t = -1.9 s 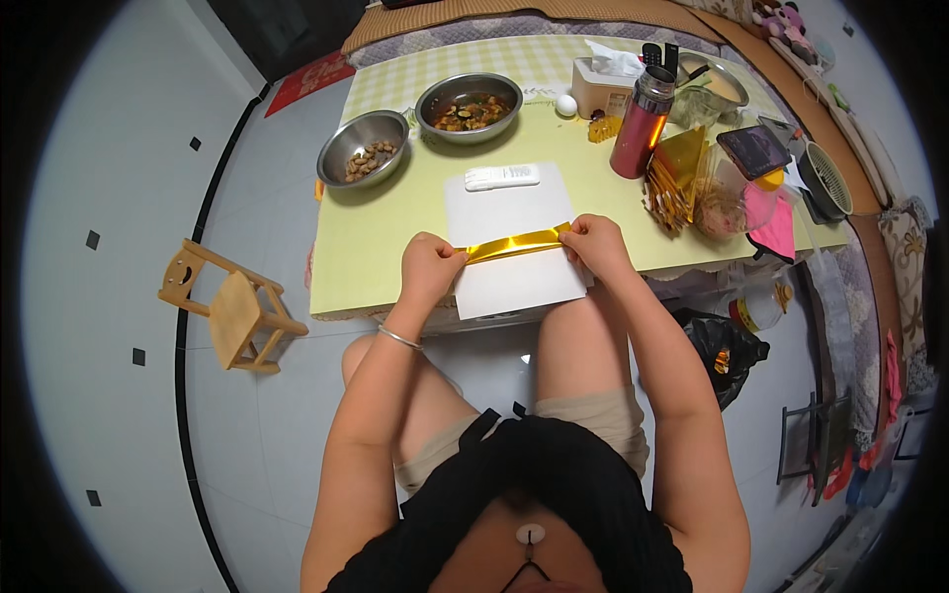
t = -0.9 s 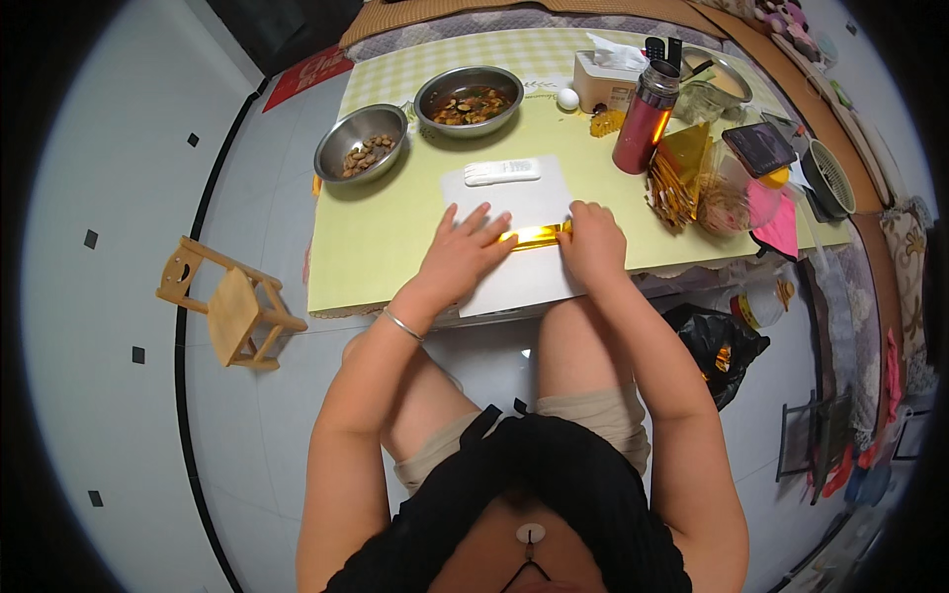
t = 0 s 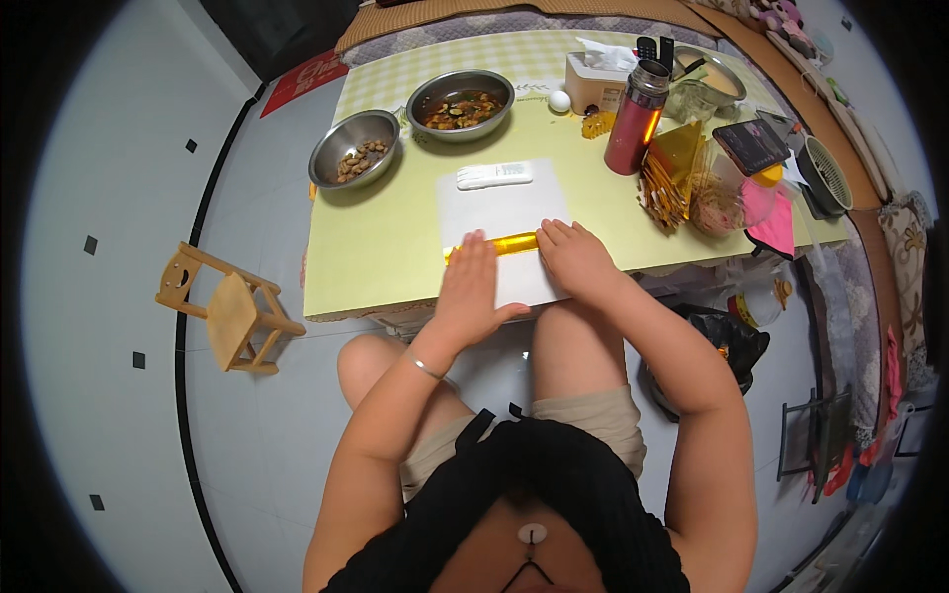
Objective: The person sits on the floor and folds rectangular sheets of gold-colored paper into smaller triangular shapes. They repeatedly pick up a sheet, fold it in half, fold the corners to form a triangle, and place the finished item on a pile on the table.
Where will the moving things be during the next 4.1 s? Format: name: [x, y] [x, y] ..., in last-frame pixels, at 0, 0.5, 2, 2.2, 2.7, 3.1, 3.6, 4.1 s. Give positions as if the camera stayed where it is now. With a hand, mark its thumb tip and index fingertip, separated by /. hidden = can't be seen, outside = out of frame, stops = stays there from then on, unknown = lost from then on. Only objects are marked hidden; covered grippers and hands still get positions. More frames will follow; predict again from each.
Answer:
gold foil paper sheet: [506, 245] [516, 223] [497, 253] [495, 246] stops
left hand: [523, 306]/[487, 242] [498, 231]/[490, 230] [474, 289]/[473, 282] [457, 262]/[454, 260] [507, 285]/[488, 233] [522, 304]/[494, 243] [518, 318]/[476, 248] [482, 273]/[456, 222]
right hand: [549, 256]/[544, 230] [544, 222]/[538, 213] [534, 276]/[533, 269] [528, 239]/[535, 238] [519, 225]/[531, 222] [520, 225]/[532, 214] [512, 287]/[514, 225] [527, 284]/[532, 247]

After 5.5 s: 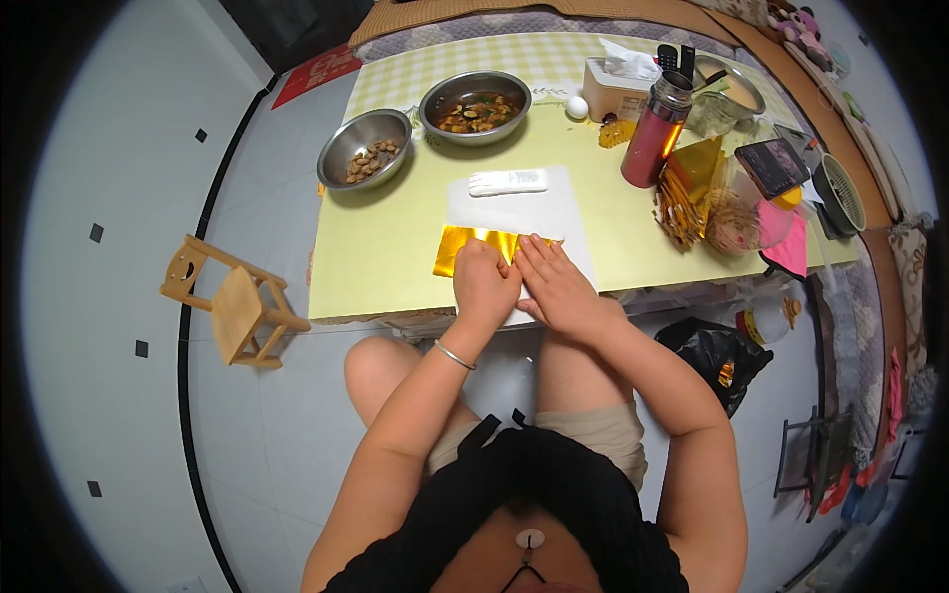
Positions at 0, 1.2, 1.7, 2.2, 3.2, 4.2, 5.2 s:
gold foil paper sheet: [501, 242] [498, 268] [495, 274] [496, 271] [492, 273] [507, 273] [505, 271]
left hand: [512, 263]/[500, 276] [453, 308]/[468, 289] [469, 296]/[469, 290] [482, 274]/[475, 258] [471, 310]/[481, 278] [492, 283]/[467, 248] [489, 323]/[483, 270]
right hand: [519, 305]/[521, 251] [542, 334]/[511, 294] [506, 306]/[518, 296] [502, 290]/[516, 293] [501, 292]/[493, 268] [526, 257]/[498, 225] [529, 284]/[519, 238]

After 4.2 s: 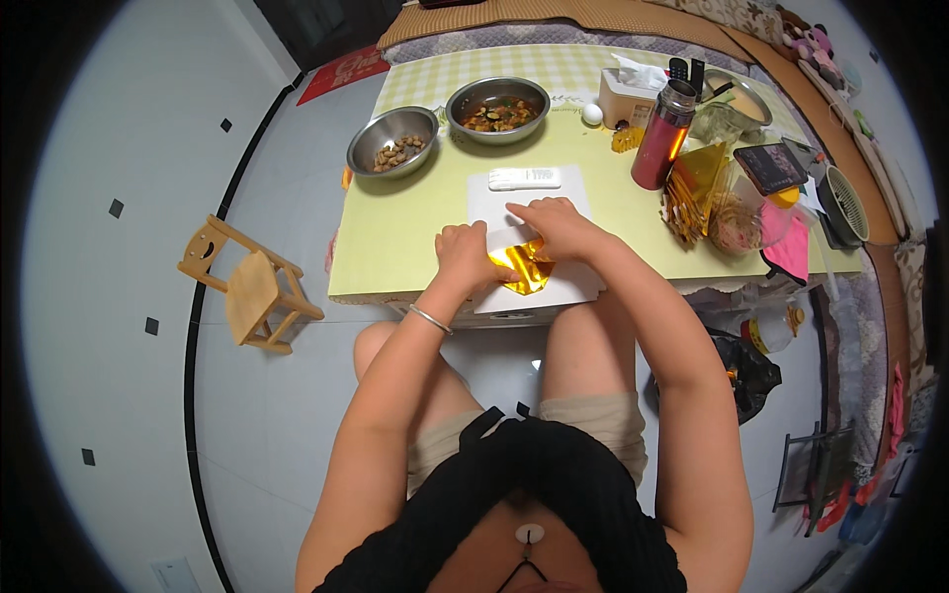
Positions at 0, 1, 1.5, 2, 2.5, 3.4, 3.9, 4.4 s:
gold foil paper sheet: [519, 264] [517, 260] [512, 264] [499, 232] [508, 237] [625, 233] [692, 176] [696, 171]
left hand: [505, 272]/[483, 238] [500, 308]/[497, 257] [469, 274]/[470, 264] [448, 247]/[446, 244] [455, 256]/[457, 246] [576, 247]/[571, 247] [674, 200]/[672, 204] [690, 199]/[689, 202]
right hand: [538, 250]/[512, 218] [540, 274]/[532, 230] [560, 268]/[555, 252] [551, 242]/[549, 237] [560, 256]/[555, 250] [685, 246]/[676, 245] [714, 278]/[706, 267] [684, 289]/[677, 280]

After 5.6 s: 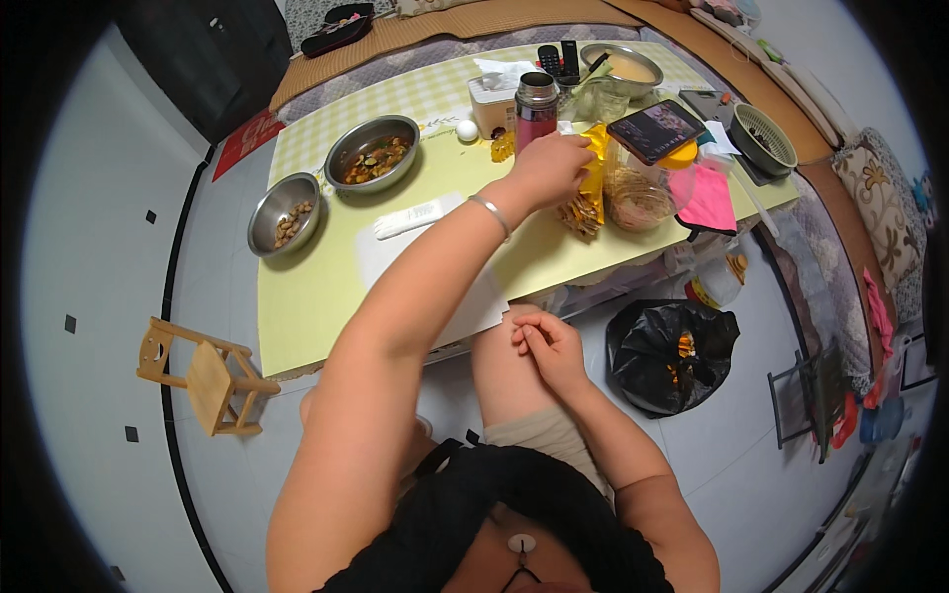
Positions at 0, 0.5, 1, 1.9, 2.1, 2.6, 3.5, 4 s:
gold foil paper sheet: [415, 252] [415, 252] [395, 291] [409, 276] [408, 267] [405, 267] [403, 270] [413, 268]
left hand: [582, 174]/[592, 157] [387, 299]/[385, 285] [408, 369]/[389, 295] [384, 299]/[378, 300] [383, 289]/[376, 296] [382, 287]/[373, 300] [422, 337]/[401, 288] [377, 275]/[366, 265]
right hand: [525, 327]/[514, 324] [491, 333]/[474, 304] [493, 310]/[479, 294] [474, 267]/[476, 263] [475, 251]/[488, 252] [471, 252]/[486, 256] [454, 308]/[455, 257] [464, 250]/[464, 230]

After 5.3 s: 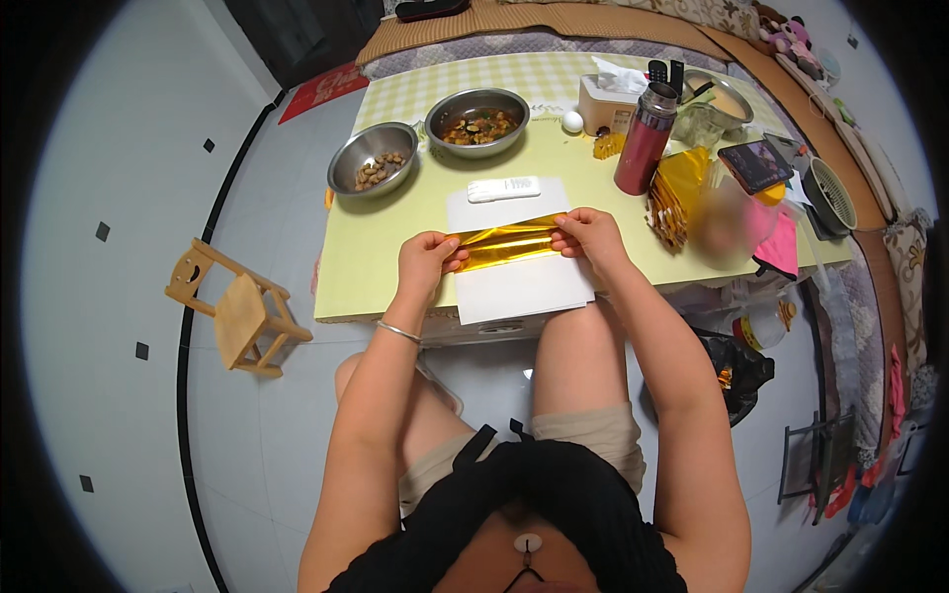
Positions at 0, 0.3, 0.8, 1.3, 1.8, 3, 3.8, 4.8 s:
gold foil paper sheet: [507, 243] [512, 251] [511, 256] [519, 255] [506, 259] [512, 185] [483, 237] [512, 260]
left hand: [455, 239]/[456, 242] [461, 259]/[452, 267] [460, 267]/[449, 270] [484, 264]/[507, 244] [470, 278]/[480, 248] [486, 180]/[490, 178] [476, 249]/[487, 255] [473, 273]/[472, 267]
right hand: [558, 218]/[558, 225] [562, 237]/[567, 247] [563, 249]/[571, 253] [561, 250]/[565, 234] [545, 289]/[551, 247] [552, 222]/[581, 172] [550, 306]/[539, 267] [556, 259]/[560, 255]

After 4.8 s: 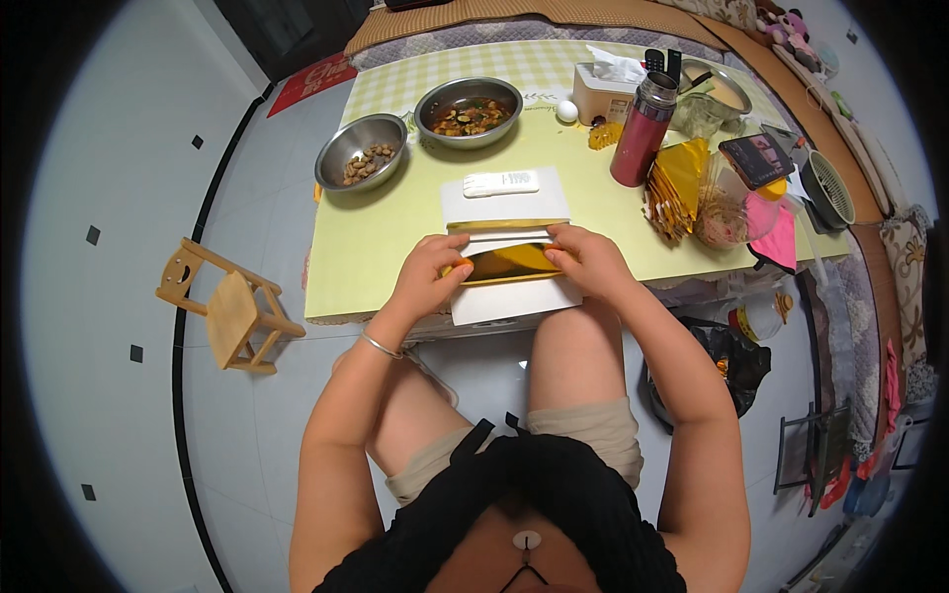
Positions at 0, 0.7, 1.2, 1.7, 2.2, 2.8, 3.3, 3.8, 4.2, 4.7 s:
gold foil paper sheet: [506, 255] [513, 242] [515, 243] [511, 241] [512, 239] [504, 229] [505, 227] [506, 227] [506, 227] [506, 243]
left hand: [466, 268]/[465, 262] [493, 254]/[489, 231] [527, 300]/[511, 241] [521, 313]/[517, 249] [496, 279]/[491, 242] [532, 254]/[521, 260] [520, 245]/[511, 256] [523, 247]/[512, 251] [521, 249]/[510, 257] [477, 287]/[477, 255]
right hand: [551, 253]/[555, 249] [550, 235]/[565, 235] [553, 234]/[565, 230] [520, 298]/[529, 244] [556, 275]/[555, 260] [554, 240]/[555, 235] [533, 276]/[530, 233] [525, 294]/[532, 235] [523, 296]/[525, 238] [537, 313]/[517, 269]

